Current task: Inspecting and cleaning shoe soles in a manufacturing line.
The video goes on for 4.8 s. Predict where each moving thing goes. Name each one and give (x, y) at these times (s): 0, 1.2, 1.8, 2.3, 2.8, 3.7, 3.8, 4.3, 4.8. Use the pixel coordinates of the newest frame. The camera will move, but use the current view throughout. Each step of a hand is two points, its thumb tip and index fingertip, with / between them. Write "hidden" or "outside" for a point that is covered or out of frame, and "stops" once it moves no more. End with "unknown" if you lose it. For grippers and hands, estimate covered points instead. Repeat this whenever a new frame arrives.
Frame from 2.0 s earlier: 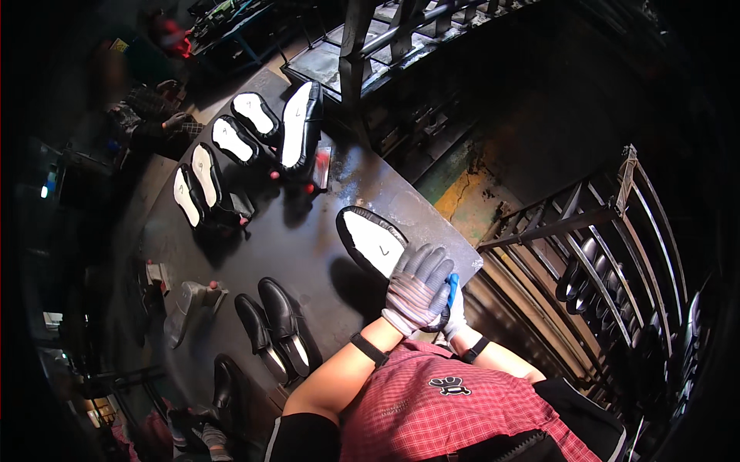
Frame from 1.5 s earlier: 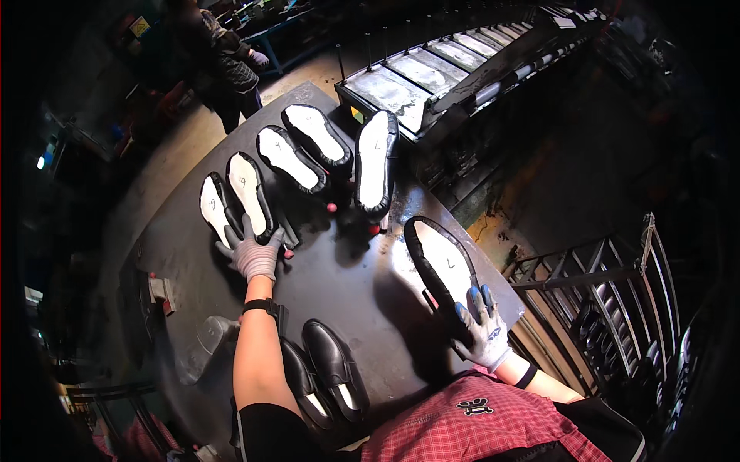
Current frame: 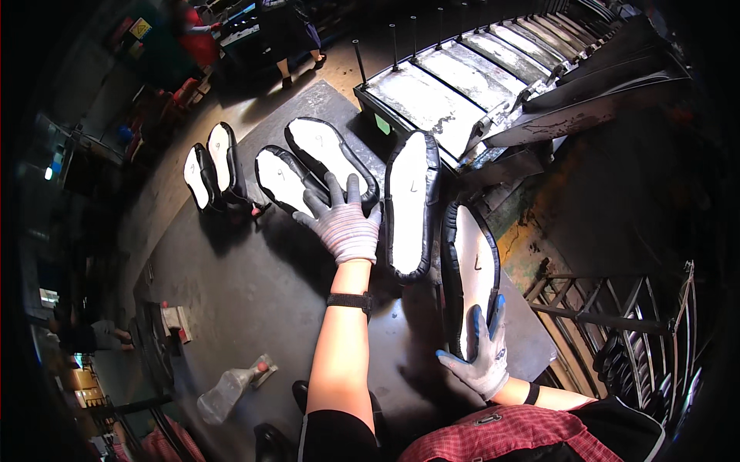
black shoe on last, white insole marked 7: (472, 277) (468, 271) (389, 152) (372, 117) stops
black shoe on last, white insole marked 7: (410, 206) (405, 232) (347, 168) (327, 107) stops
black shoe on last, white insole: (332, 159) (283, 95) stops
black shoe on last, white insole: (289, 185) (253, 123) stops
grey metal shoe last on stand: hidden (258, 413) (258, 413) (258, 413) (266, 417) (459, 337) (476, 345) (480, 353) (491, 380)
grey metal shoe last on stand: (231, 393) (231, 393) (231, 393) (231, 393) (220, 405) (312, 427) stops
black leather loafer upper: (360, 417) (360, 417) (360, 417) (360, 417) (360, 417) (360, 417) (360, 417) (405, 416) (435, 407)
black leather loafer upper: (324, 423) (324, 423) (324, 423) (324, 423) (324, 423) (364, 437) (363, 440) (372, 457) (372, 457)
left hand: (378, 209)/(349, 177) (390, 230)/(415, 217) (336, 159)/(342, 163) (345, 373)/(330, 364) (254, 429)/(257, 408) (346, 436)/(348, 427) (367, 439)/(363, 437) (390, 437)/(394, 429) (402, 433)/(386, 408)
right hand: (443, 357)/(482, 307) (441, 362)/(481, 303) (377, 238)/(406, 159) (306, 255)/(304, 203) (248, 409)/(221, 381) (487, 387)/(486, 338) (496, 391)/(500, 345) (491, 398)/(497, 377) (504, 420)/(511, 402)

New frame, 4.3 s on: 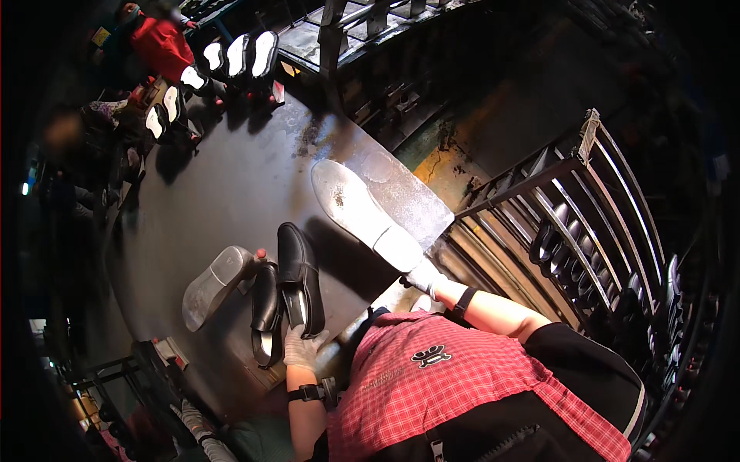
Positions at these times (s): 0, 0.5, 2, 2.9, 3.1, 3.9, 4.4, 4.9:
grey metal shoe last on stand: (216, 286) (216, 286) (216, 286) (241, 249) (246, 220) (370, 214) (369, 216) (293, 195)
black leather loafer upper: (299, 281) (291, 220) (349, 209) (197, 138) stops
black leather loafer upper: (266, 314) (266, 314) (266, 314) (266, 314) (269, 312) (276, 307) (279, 245) (271, 170)
left hand: (303, 326)/(308, 320) (271, 260)/(269, 253) (410, 243)/(402, 223) (220, 265)/(235, 246) (246, 231)/(263, 217) (278, 351)/(277, 349) (271, 291)/(278, 285) (277, 200)/(247, 192)
right hand: (394, 272)/(395, 250) (391, 272)/(398, 256) (433, 241)/(421, 238) (240, 198)/(244, 152) (295, 225)/(265, 206) (406, 278)/(418, 250) (404, 268)/(409, 259) (324, 198)/(326, 191)

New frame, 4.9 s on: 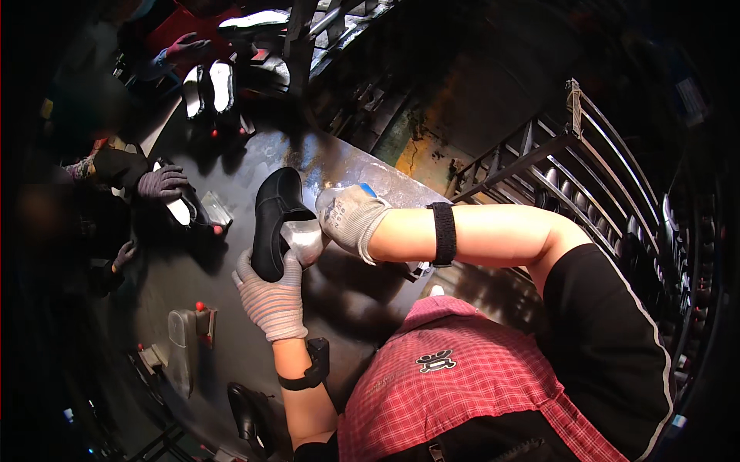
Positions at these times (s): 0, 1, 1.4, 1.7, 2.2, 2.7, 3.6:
grey metal shoe last on stand: (183, 349) (183, 349) (183, 349) (187, 353) (228, 282) (320, 223) (440, 239)
black leather loafer upper: (277, 222) (367, 226) (377, 237) (315, 214) (186, 195) (186, 195) hidden
left hand: (290, 250)/(251, 249) (446, 239)/(431, 227) (204, 336)/(205, 338) (175, 372)/(177, 359) (230, 286)/(243, 265) (300, 224)/(324, 209) (523, 264)/(529, 242)
right hand: (338, 232)/(336, 223) (439, 234)/(425, 231) (436, 294)/(438, 243) (388, 264)/(368, 210) (287, 279)/(247, 254) (365, 256)/(337, 216) (556, 244)/(566, 234)

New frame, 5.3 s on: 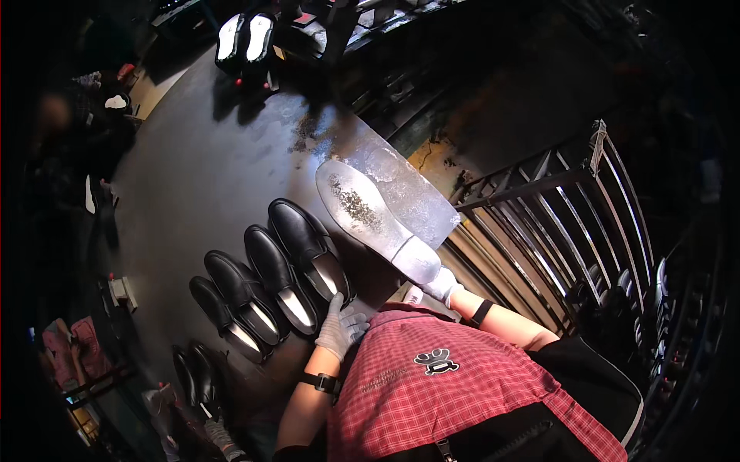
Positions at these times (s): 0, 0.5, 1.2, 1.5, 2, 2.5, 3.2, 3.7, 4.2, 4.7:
grey metal shoe last on stand: (377, 221) (368, 224) (293, 208) (358, 233) hidden hidden hidden hidden hidden hidden
grey metal shoe last on stand: hidden (161, 287) (161, 287) (161, 287) (161, 287) (161, 287) (162, 291) (203, 227) (346, 187) (372, 219)
black leather loafer upper: (310, 251) (296, 233) (277, 182) (303, 177) (354, 213) (359, 215) (329, 189) (196, 119) stops
black leather loafer upper: (281, 280) (281, 280) (281, 280) (281, 280) (281, 280) (281, 280) (281, 280) (281, 280) (265, 283) (291, 264)
left hand: (337, 294)/(354, 309) (293, 275)/(293, 269) (263, 209)/(237, 213) (305, 143)/(313, 148) (428, 243)/(416, 229) (439, 239)/(422, 231) (149, 303)/(162, 296) (213, 227)/(234, 211) (315, 328)/(321, 347) (299, 302)/(309, 297)
right hand: (408, 282)/(412, 269) (410, 275)/(408, 267) (333, 199)/(330, 186) (333, 205)/(344, 195) (423, 265)/(426, 248) (437, 243)/(424, 238) (380, 259)/(384, 206) (264, 239)/(228, 208) (380, 248)/(380, 192) (409, 280)/(407, 267)

